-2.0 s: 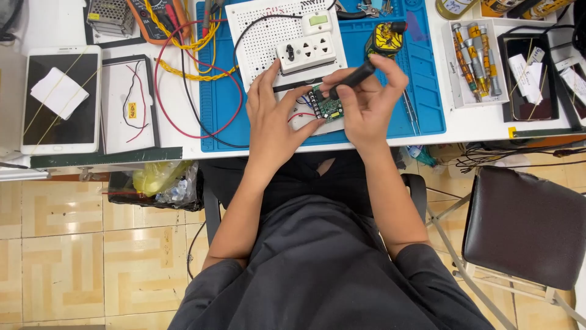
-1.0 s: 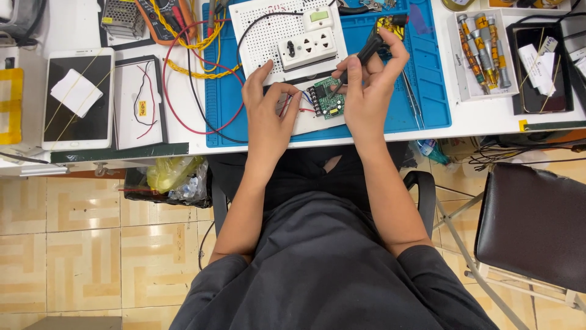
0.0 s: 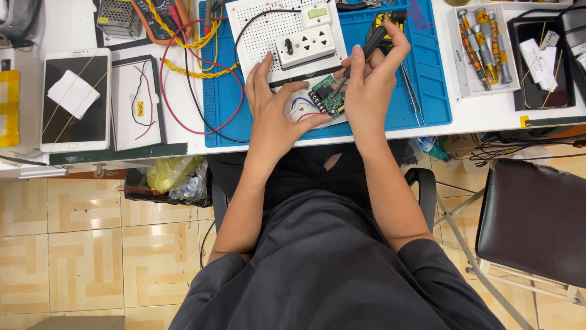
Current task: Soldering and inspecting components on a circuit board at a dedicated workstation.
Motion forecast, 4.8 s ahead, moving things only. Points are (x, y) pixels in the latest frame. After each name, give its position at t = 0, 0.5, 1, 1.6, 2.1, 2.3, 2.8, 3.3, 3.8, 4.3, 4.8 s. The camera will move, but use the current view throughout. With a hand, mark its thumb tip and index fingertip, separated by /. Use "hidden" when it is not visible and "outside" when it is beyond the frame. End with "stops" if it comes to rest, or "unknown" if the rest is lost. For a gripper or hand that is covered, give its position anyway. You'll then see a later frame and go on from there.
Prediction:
black-handled screwdriver: (363, 55) (354, 66) (332, 79) (308, 84) (307, 86) (304, 88) (309, 91) (303, 93) (310, 93) (315, 85) (318, 85)
right hand: (359, 49)/(379, 28) (350, 64)/(374, 45) (322, 85)/(346, 64) (302, 92)/(295, 70) (300, 94)/(299, 69) (300, 97)/(295, 74) (301, 96)/(294, 75) (294, 100)/(287, 76) (300, 101)/(299, 72) (308, 91)/(310, 64) (313, 92)/(322, 57)

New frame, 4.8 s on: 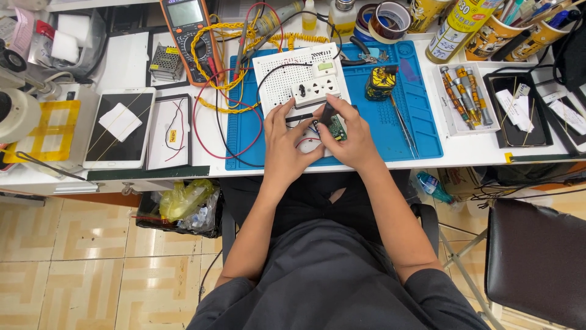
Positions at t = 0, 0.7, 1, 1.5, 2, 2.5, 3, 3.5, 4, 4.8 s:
black-handled screwdriver: (326, 116) (331, 117) (331, 109) (332, 106) (333, 114) (332, 107) (331, 116) (332, 106) (331, 110) (344, 102)
right hand: (322, 123)/(329, 94) (323, 121)/(332, 96) (323, 118)/(336, 90) (328, 120)/(342, 93) (324, 120)/(335, 95) (328, 118)/(338, 89) (321, 121)/(335, 94) (328, 120)/(343, 90) (324, 120)/(336, 93) (343, 114)/(371, 84)

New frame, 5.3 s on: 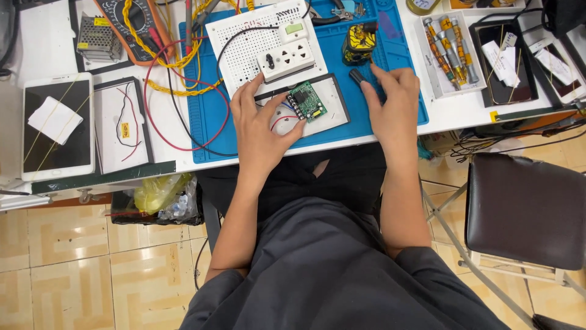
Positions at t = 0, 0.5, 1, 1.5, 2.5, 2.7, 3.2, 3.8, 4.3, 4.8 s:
black-handled screwdriver: (364, 88) (345, 101) stops
metal tweezers with orange end: (381, 90) (377, 86) (422, 101) (330, 134) (324, 135) (325, 135) (323, 133) (326, 137) (331, 144) (325, 135)
right hand: (368, 83)/(373, 68) (383, 94)/(389, 82) (412, 99)/(414, 97) (320, 126)/(318, 120) (315, 126)/(312, 121) (317, 125)/(314, 121) (315, 125)/(313, 121) (315, 126)/(311, 118) (316, 128)/(313, 122) (321, 125)/(317, 119)

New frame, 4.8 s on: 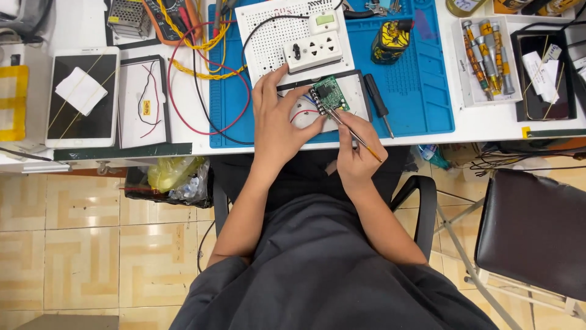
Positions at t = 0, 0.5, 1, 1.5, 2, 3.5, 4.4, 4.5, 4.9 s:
black-handled screwdriver: (379, 104) (379, 104) (379, 104) (379, 104) (393, 81) (336, 87) (321, 95) (329, 92) (338, 91)
metal tweezers with orange end: (354, 135) (355, 132) (407, 120) (419, 82) (428, 85) stops
right hand: (344, 123)/(341, 116) (345, 121)/(341, 116) (407, 118)/(383, 119) (413, 92)/(426, 98) (393, 86)/(397, 70) (333, 93)/(346, 67) (310, 96)/(304, 76) (311, 93)/(310, 64) (321, 94)/(328, 61)

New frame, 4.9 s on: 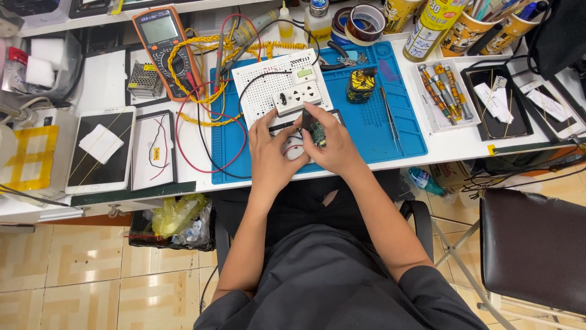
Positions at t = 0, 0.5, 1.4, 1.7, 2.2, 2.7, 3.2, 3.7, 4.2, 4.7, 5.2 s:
black-handled screwdriver: (309, 122) (306, 127) (310, 114) (347, 97) (336, 129) stops
metal tweezers with orange end: (391, 121) (391, 121) (391, 121) (391, 121) (391, 121) (397, 121) (399, 143) (334, 163) (333, 162) (335, 163) (327, 159)
right hand: (305, 130)/(306, 103) (300, 133)/(302, 107) (315, 123)/(328, 97) (352, 108)/(369, 84) (397, 120)/(394, 111) (408, 130)/(417, 113) (378, 135)/(391, 133) (311, 150)/(312, 144) (311, 148)/(312, 143) (310, 151)/(308, 147) (307, 145)/(308, 139)

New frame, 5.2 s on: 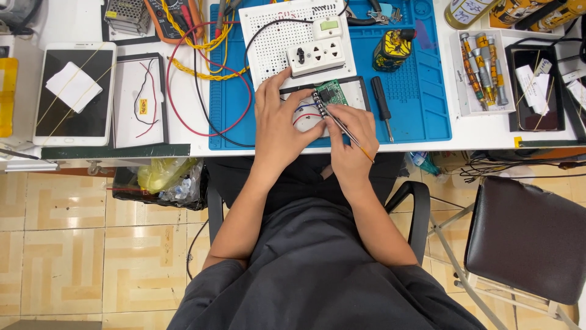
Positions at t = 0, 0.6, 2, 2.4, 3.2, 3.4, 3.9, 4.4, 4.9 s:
metal tweezers with orange end: (348, 134) (351, 140) (335, 148) (338, 148) (333, 138) (335, 141) (337, 138) (394, 144) (454, 95)
right hand: (327, 115)/(328, 108) (325, 118)/(325, 114) (314, 123)/(313, 117) (317, 125)/(319, 117) (316, 120)/(316, 113) (315, 122)/(318, 113) (321, 121)/(319, 115) (380, 132)/(353, 134) (447, 107)/(442, 102)

